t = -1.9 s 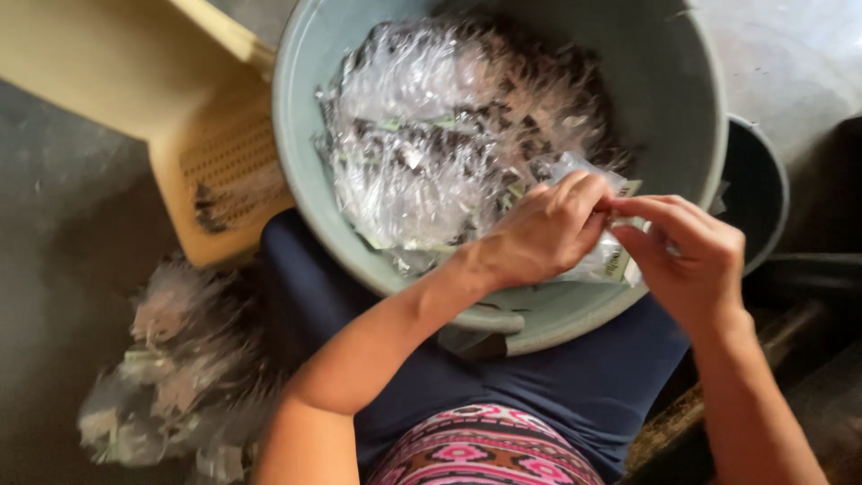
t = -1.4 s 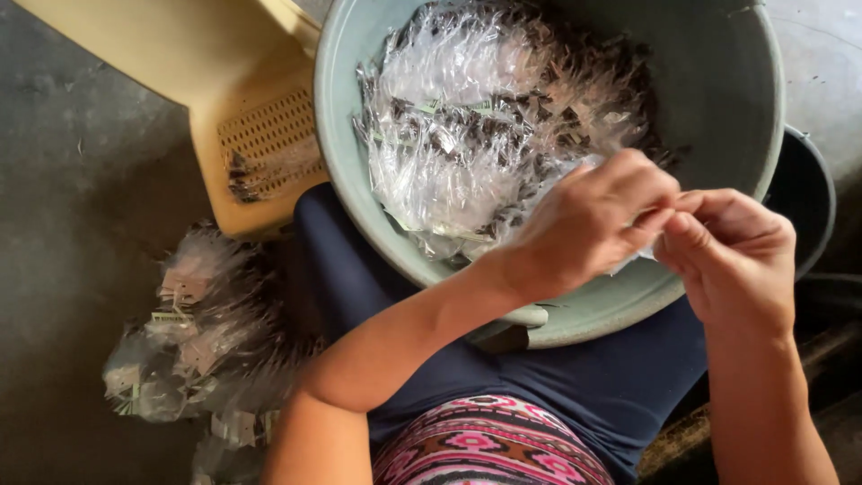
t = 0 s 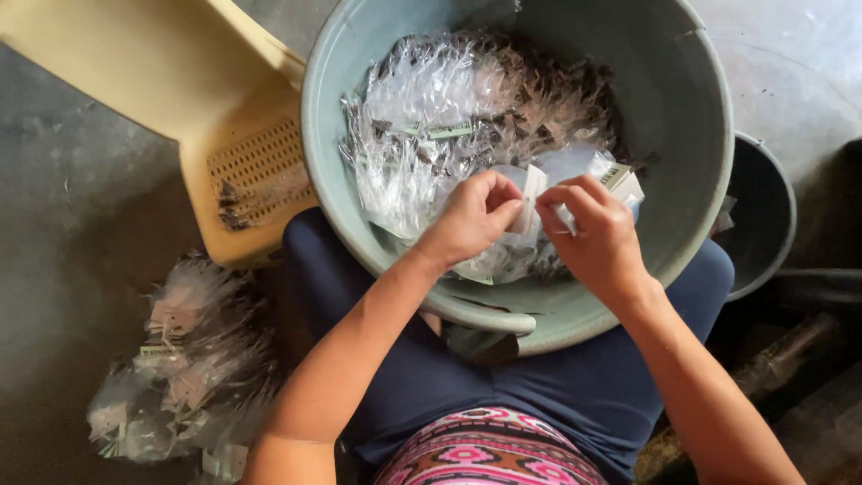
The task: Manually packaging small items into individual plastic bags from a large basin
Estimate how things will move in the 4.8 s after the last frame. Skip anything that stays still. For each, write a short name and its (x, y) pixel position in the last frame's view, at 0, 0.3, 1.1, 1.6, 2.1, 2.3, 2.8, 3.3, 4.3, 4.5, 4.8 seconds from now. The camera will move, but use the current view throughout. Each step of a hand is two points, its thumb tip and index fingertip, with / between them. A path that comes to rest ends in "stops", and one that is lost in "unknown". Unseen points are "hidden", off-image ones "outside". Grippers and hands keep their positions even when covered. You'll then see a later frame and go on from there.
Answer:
bunch of clear plastic bags with green labels: (586, 189) (587, 184) (553, 240) (553, 219) (571, 209) (539, 201) (533, 219) (524, 213) (540, 235) (548, 211) (552, 206)
small clear bag with label: hidden hidden hidden hidden (426, 144) (466, 150) (512, 173) hidden hidden hidden hidden
left hand: (521, 206)/(522, 196) (530, 202)/(546, 189) (554, 193)/(566, 190) (386, 223)/(398, 233) (426, 150)/(416, 155) (458, 157)/(453, 152) (507, 188)/(522, 164) (530, 190)/(531, 190) (546, 196)/(548, 180) (404, 188)/(414, 200) (392, 200)/(401, 207)
right hand: (543, 202)/(541, 199) (546, 201)/(541, 201) (579, 211)/(575, 194) (657, 196)/(660, 191) (661, 182)/(666, 170) (555, 194)/(551, 188) (519, 183)/(520, 185) (529, 188)/(538, 188) (596, 211)/(594, 204) (648, 199)/(654, 197) (631, 197)/(631, 185)

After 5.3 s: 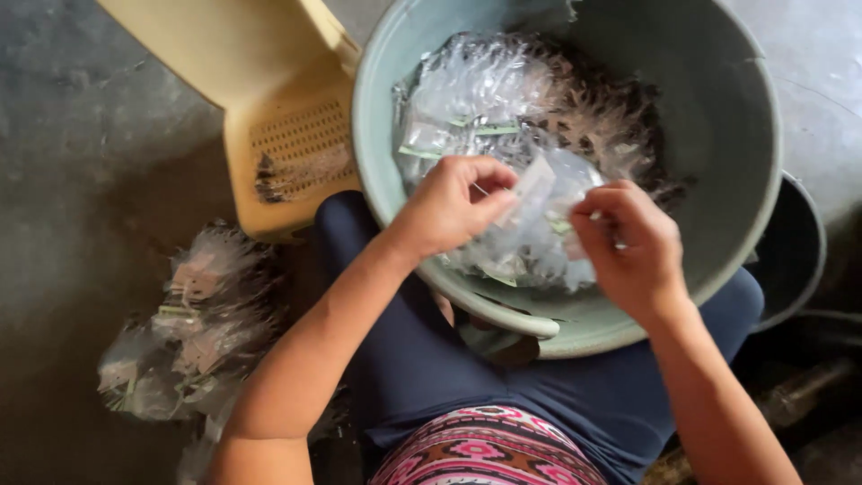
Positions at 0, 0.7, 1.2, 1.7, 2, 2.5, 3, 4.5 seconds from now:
bunch of clear plastic bags with green labels: (559, 229) (567, 208) (577, 217) (582, 210) (572, 211) (574, 238) (564, 241) (554, 225)
small clear bag with label: (532, 193) (560, 215) (577, 223) (578, 230) (572, 228) hidden hidden hidden
small clear bag with label: hidden (417, 143) (417, 143) (417, 143) (417, 143) (417, 143) (417, 143) (558, 208)
left hand: (505, 199)/(520, 188) (558, 239)/(554, 232) (560, 231)/(565, 222) (565, 237)/(577, 213) (582, 225)/(579, 224) (584, 235)/(583, 238) (542, 241)/(524, 258) (562, 219)/(576, 213)
right hand: (576, 215)/(579, 212) (574, 239)/(568, 232) (594, 242)/(599, 221) (585, 243)/(593, 221) (592, 227)/(584, 218) (614, 227)/(597, 216) (599, 270)/(601, 264) (572, 217)/(575, 204)

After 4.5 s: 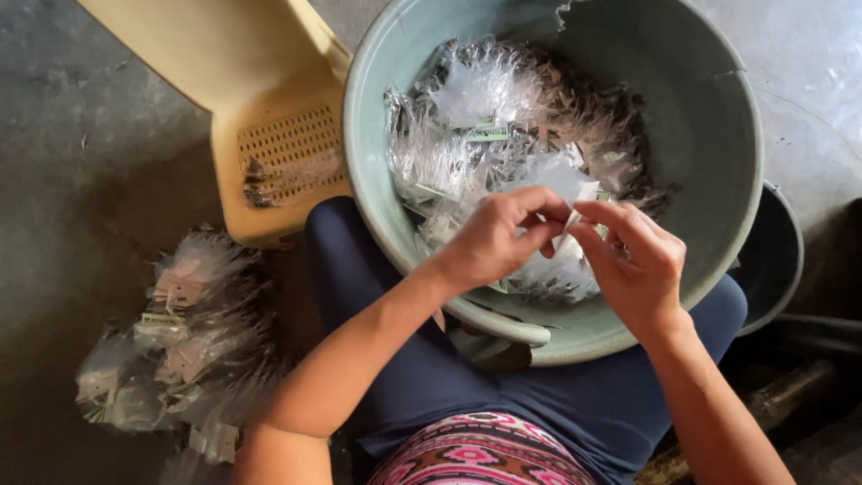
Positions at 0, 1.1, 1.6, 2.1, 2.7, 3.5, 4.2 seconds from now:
bunch of clear plastic bags with green labels: (555, 229) (574, 248) (556, 227) (569, 226) (581, 227) (572, 217) (595, 235)
small clear bag with label: hidden hidden (520, 178) (549, 218) (542, 239) (553, 239) hidden
left hand: (563, 223)/(577, 217) (445, 181)/(448, 183) (510, 171)/(511, 157) (543, 225)/(557, 213) (523, 259)/(516, 233) (555, 237)/(568, 230) (609, 216)/(628, 202)
right hand: (573, 221)/(576, 208) (702, 256)/(700, 254) (600, 221)/(601, 217) (560, 223)/(557, 223) (583, 236)/(583, 235) (570, 233)/(568, 227) (649, 232)/(652, 226)

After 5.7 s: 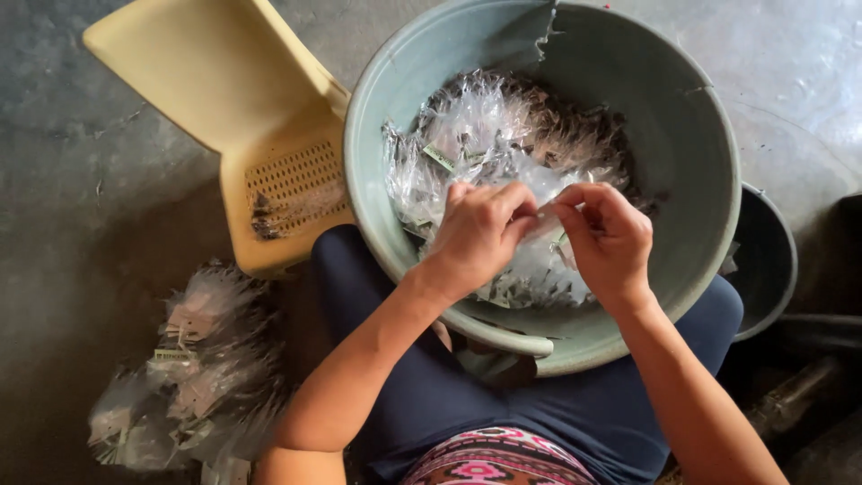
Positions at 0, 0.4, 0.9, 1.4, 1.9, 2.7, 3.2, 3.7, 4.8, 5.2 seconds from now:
bunch of clear plastic bags with green labels: (545, 242) (541, 243) (536, 242) (531, 248) (559, 249) (526, 236) (541, 245) (531, 240) (551, 243) (526, 224)
small clear bag with label: (536, 195) (518, 197) (532, 195) hidden hidden hidden hidden hidden hidden hidden
left hand: (537, 223)/(530, 214) (503, 204)/(506, 197) (526, 211)/(541, 207) (535, 216)/(535, 214) (558, 294)/(565, 183) (562, 207)/(573, 198) (568, 206)/(575, 206) (578, 166)/(605, 163) (556, 207)/(566, 209) (575, 217)/(596, 195)
right hand: (557, 202)/(560, 204) (544, 211)/(545, 210) (536, 212)/(536, 213) (546, 223)/(546, 203) (596, 191)/(596, 191) (542, 221)/(553, 220) (581, 193)/(580, 191) (546, 221)/(550, 223) (599, 194)/(598, 192) (589, 214)/(590, 207)

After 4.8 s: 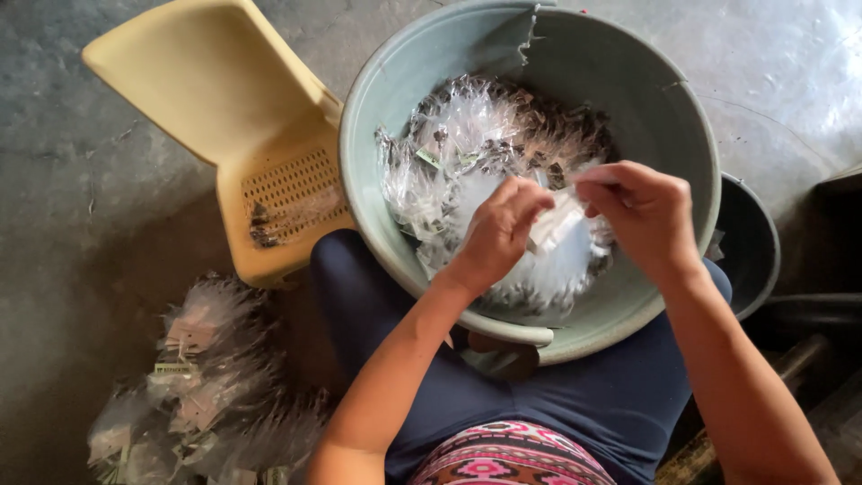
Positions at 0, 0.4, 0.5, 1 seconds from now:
bunch of clear plastic bags with green labels: (539, 240) (513, 222) (511, 224) (519, 239)
left hand: (540, 204)/(550, 205) (559, 212)/(577, 190) (566, 218)/(574, 206) (534, 195)/(535, 211)
right hand: (581, 188)/(579, 187) (573, 209)/(573, 202) (568, 220)/(567, 208) (558, 229)/(555, 214)

